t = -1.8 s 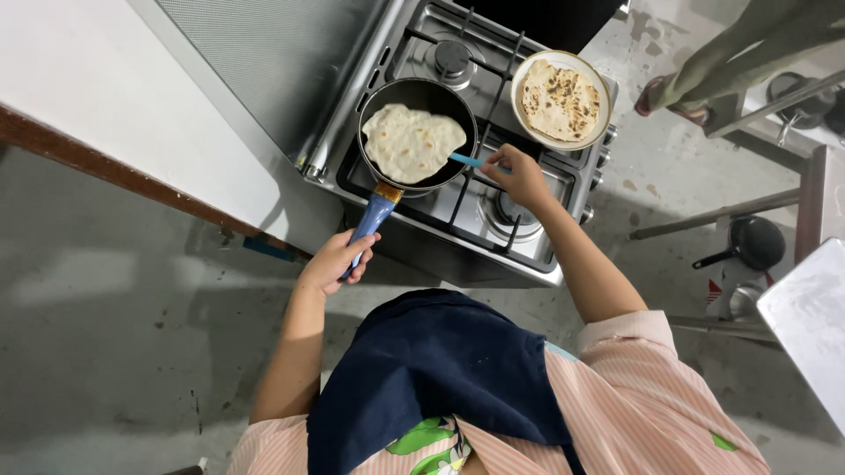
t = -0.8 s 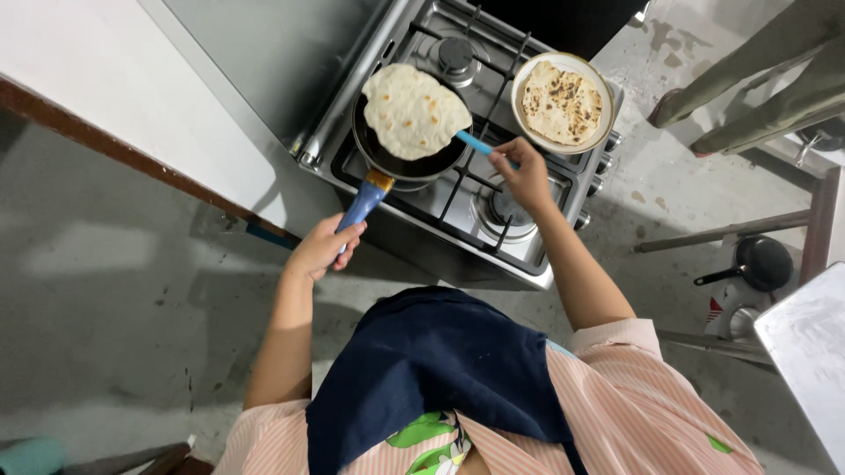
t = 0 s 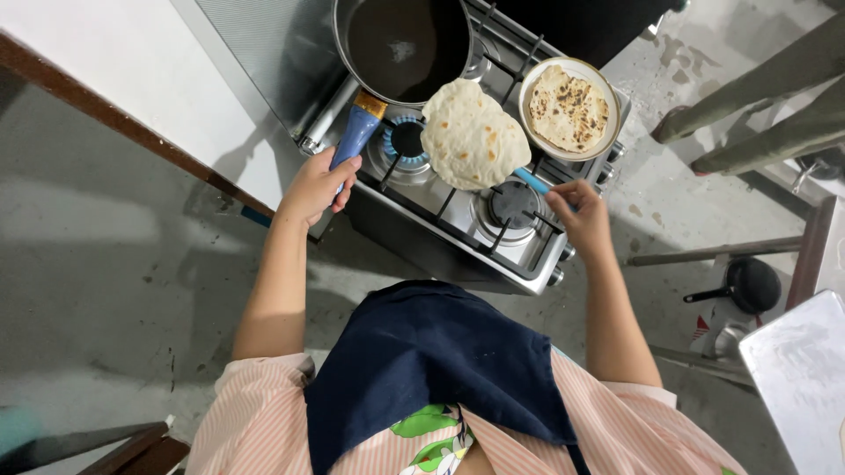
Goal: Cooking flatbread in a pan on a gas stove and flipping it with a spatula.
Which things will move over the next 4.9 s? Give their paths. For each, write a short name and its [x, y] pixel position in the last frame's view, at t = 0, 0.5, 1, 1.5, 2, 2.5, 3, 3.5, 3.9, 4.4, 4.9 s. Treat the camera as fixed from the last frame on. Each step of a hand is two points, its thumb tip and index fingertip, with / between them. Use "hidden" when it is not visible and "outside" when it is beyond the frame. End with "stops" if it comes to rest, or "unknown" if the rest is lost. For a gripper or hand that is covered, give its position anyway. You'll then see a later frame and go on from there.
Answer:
black frying pan with blue handle: [401, 44] [406, 48] [437, 45] [433, 39] [402, 61] [376, 69] [382, 100] [379, 92] [372, 77] [369, 108] [360, 88]
light blue silicone spatula: [528, 178] [517, 191] [506, 203] [508, 213] [493, 190] [477, 184] [463, 185] [459, 174] [459, 170] [460, 194] [511, 217]
pale round flatbread: [473, 135] [468, 148] [466, 155] [468, 158] [456, 139] [443, 133] [451, 139] [454, 117] [450, 123] [425, 167] [417, 170]
left hand: [359, 160]/[352, 171] [367, 158]/[361, 166] [395, 138]/[389, 150] [374, 176]/[366, 190] [344, 209]/[337, 226] [332, 214]/[326, 230] [336, 227]/[329, 242] [329, 229]/[321, 243] [317, 225]/[314, 238] [323, 231]/[317, 246] [309, 229]/[302, 244]
right hand: [548, 195]/[554, 194] [529, 201]/[535, 202] [525, 218]/[532, 215] [521, 242]/[531, 244] [514, 220]/[517, 222] [499, 211]/[508, 209] [483, 212]/[491, 211] [480, 197]/[486, 195] [482, 196]/[488, 195] [489, 228]/[496, 226] [540, 249]/[549, 249]

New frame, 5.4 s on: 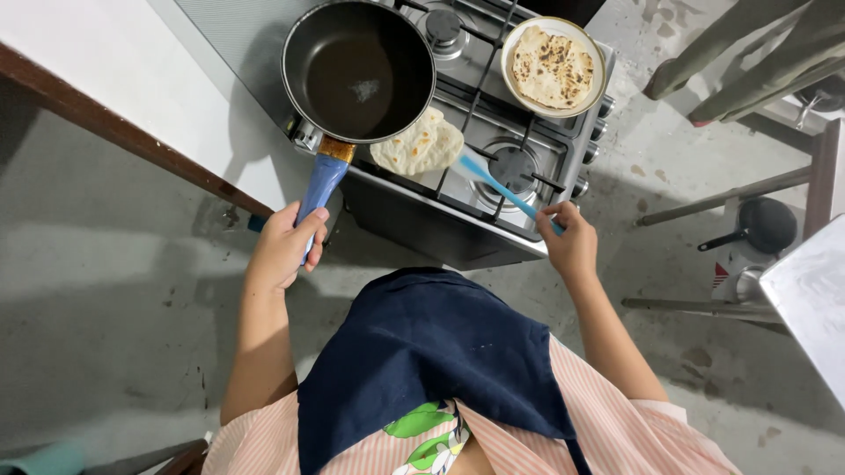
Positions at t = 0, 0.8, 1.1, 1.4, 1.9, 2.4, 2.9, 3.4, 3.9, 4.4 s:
black frying pan with blue handle: [358, 74] [391, 93] [370, 45] [365, 63] [352, 62] [374, 40] outside outside outside outside
light blue silicone spatula: [503, 191] [475, 178] [473, 147] [453, 150] [504, 185] [522, 180] [589, 160] [666, 151] [664, 140] [622, 104]
pale round flatbread: [417, 141] [461, 128] [462, 83] [441, 98] [402, 116] stops
left hand: [325, 212]/[319, 226] [336, 221]/[332, 233] [314, 206]/[308, 221] [330, 196]/[323, 210] [330, 197]/[325, 210] [340, 182]/[335, 195] [477, 114]/[469, 127] [516, 69]/[512, 80] [510, 85]/[506, 95] [508, 94]/[506, 104]
right hand: [536, 219]/[545, 217] [495, 211]/[503, 209] [497, 180]/[506, 181] [474, 178]/[482, 176] [541, 219]/[551, 218] [559, 214]/[565, 218] [618, 205]/[622, 208] [699, 192]/[700, 197] [704, 181]/[705, 184] [669, 143]/[668, 139]

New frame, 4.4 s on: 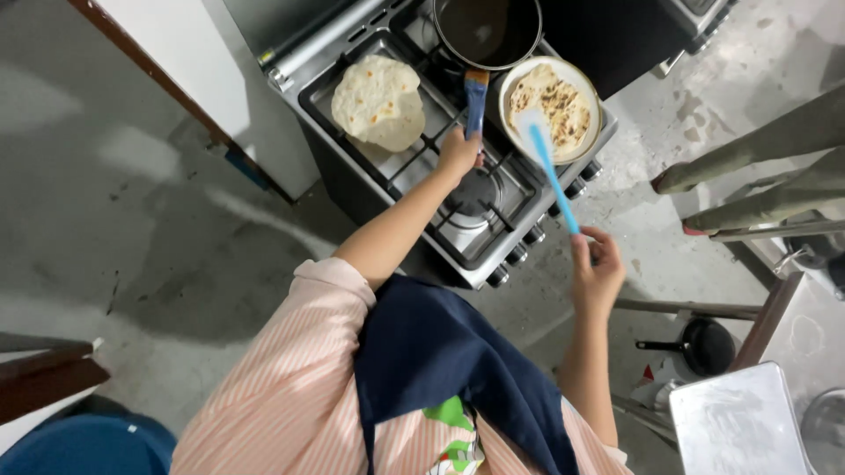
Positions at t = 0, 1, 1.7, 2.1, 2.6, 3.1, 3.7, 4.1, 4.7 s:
black frying pan with blue handle: [486, 26] [476, 24] [457, 18] stops
light blue silicone spatula: [556, 185] [546, 198] [444, 192] [421, 186] [401, 164] [373, 127] [343, 93] [357, 122] [340, 142]
pale round flatbread: [378, 103] [378, 103] [378, 103] [378, 103] [365, 83] [366, 66] [356, 28] [371, 68] [355, 77]
left hand: [480, 131]/[476, 140] [470, 115]/[473, 122] [402, 233]/[405, 241] [367, 213]/[369, 216] [321, 134]/[322, 128] [270, 135]/[274, 129] [275, 80]/[273, 66] [321, 54]/[330, 39] [328, 100]/[338, 103]
right hand: [579, 240]/[582, 236] [565, 244]/[566, 240] [466, 220]/[476, 212] [436, 213]/[447, 207] [410, 198]/[422, 192] [377, 159]/[389, 148] [349, 142]/[361, 127] [360, 148]/[372, 139] [343, 185]/[355, 169]

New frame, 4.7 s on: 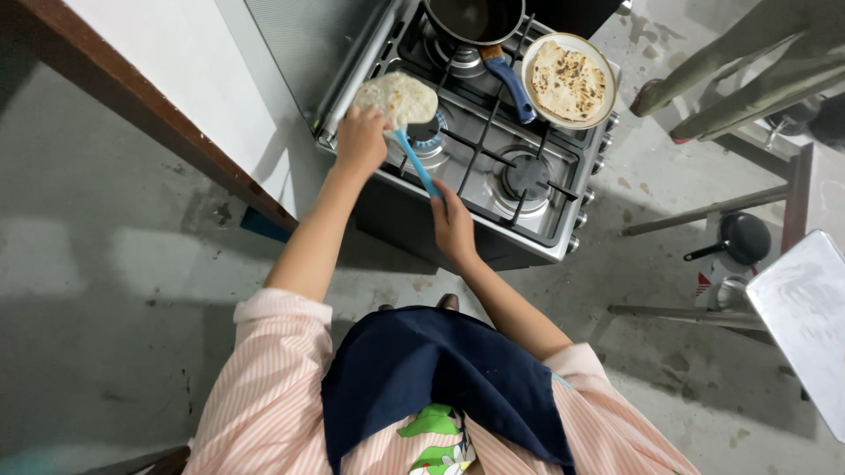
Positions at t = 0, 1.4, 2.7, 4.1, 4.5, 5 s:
light blue silicone spatula: [416, 162] [530, 209] [470, 188] [483, 225] [481, 227] [479, 230]
pale round flatbread: [395, 100] [440, 151] [416, 122] stops
left hand: [378, 131]/[387, 130] [379, 214]/[377, 199] [399, 176]/[405, 163] [369, 246]/[374, 250] [369, 250]/[373, 254] [367, 252]/[371, 257]
right hand: [434, 199]/[436, 181] [551, 243]/[551, 225] [494, 224]/[497, 208] [511, 253]/[513, 245] [507, 256]/[510, 246] [505, 257]/[507, 248]

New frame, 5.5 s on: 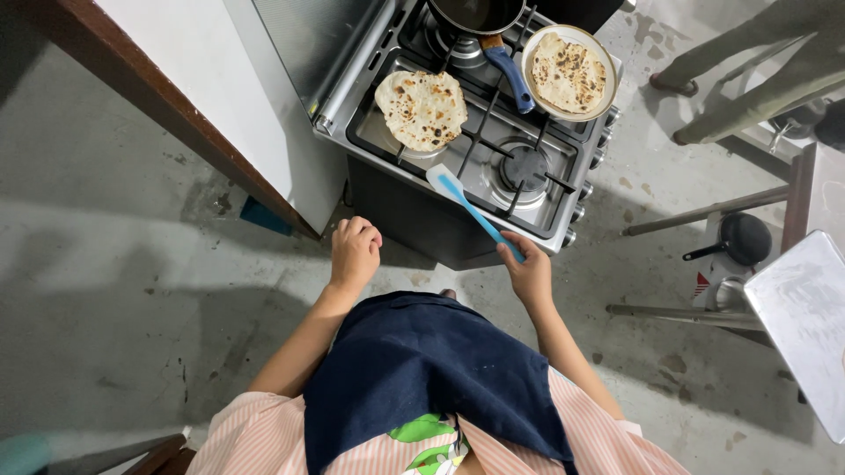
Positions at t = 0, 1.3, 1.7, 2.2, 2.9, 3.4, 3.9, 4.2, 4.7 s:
light blue silicone spatula: [477, 215] [478, 220] [467, 222] [448, 203] [465, 235] [470, 246] [455, 222] [459, 218] [528, 172]
pale round flatbread: [421, 110] [421, 110] [421, 110] [421, 110] [435, 134] [435, 147] [431, 148] [440, 148] [525, 96]
left hand: [372, 241]/[377, 245] [379, 240]/[382, 245] [377, 238]/[382, 243] [404, 169]/[409, 165] [430, 185]/[437, 181] [412, 193]/[420, 186] [426, 200]/[433, 192] [432, 201]/[440, 190] [488, 188]/[504, 172]
right hand: [499, 245]/[503, 235] [495, 260]/[495, 257] [488, 260]/[484, 261] [467, 235]/[456, 237] [483, 267]/[473, 274] [491, 277]/[481, 285] [468, 247]/[459, 255] [473, 244]/[463, 253] [539, 214]/[525, 221]

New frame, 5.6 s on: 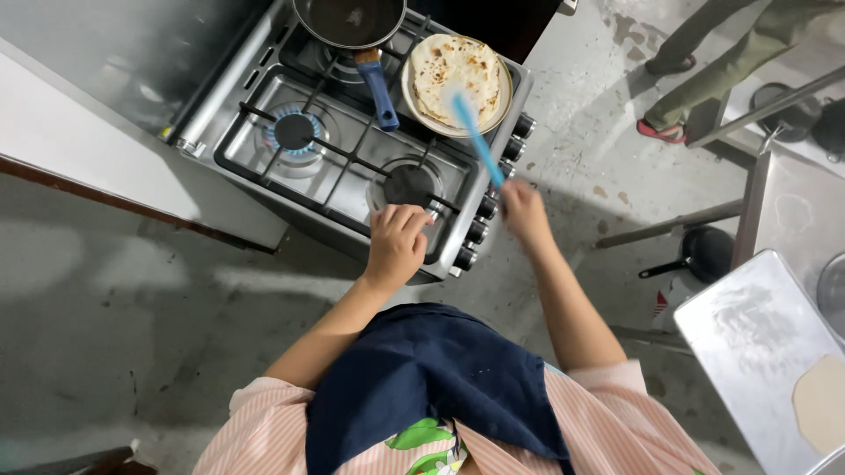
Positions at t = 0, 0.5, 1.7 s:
black frying pan with blue handle: [350, 15] [350, 15] [285, 100]
light blue silicone spatula: [479, 145] [492, 102] [532, 136]
left hand: [420, 231]/[431, 223] [418, 186]/[404, 166] [324, 228]/[324, 245]
right hand: [504, 186]/[498, 196] [502, 131]/[500, 120] [548, 186]/[546, 170]

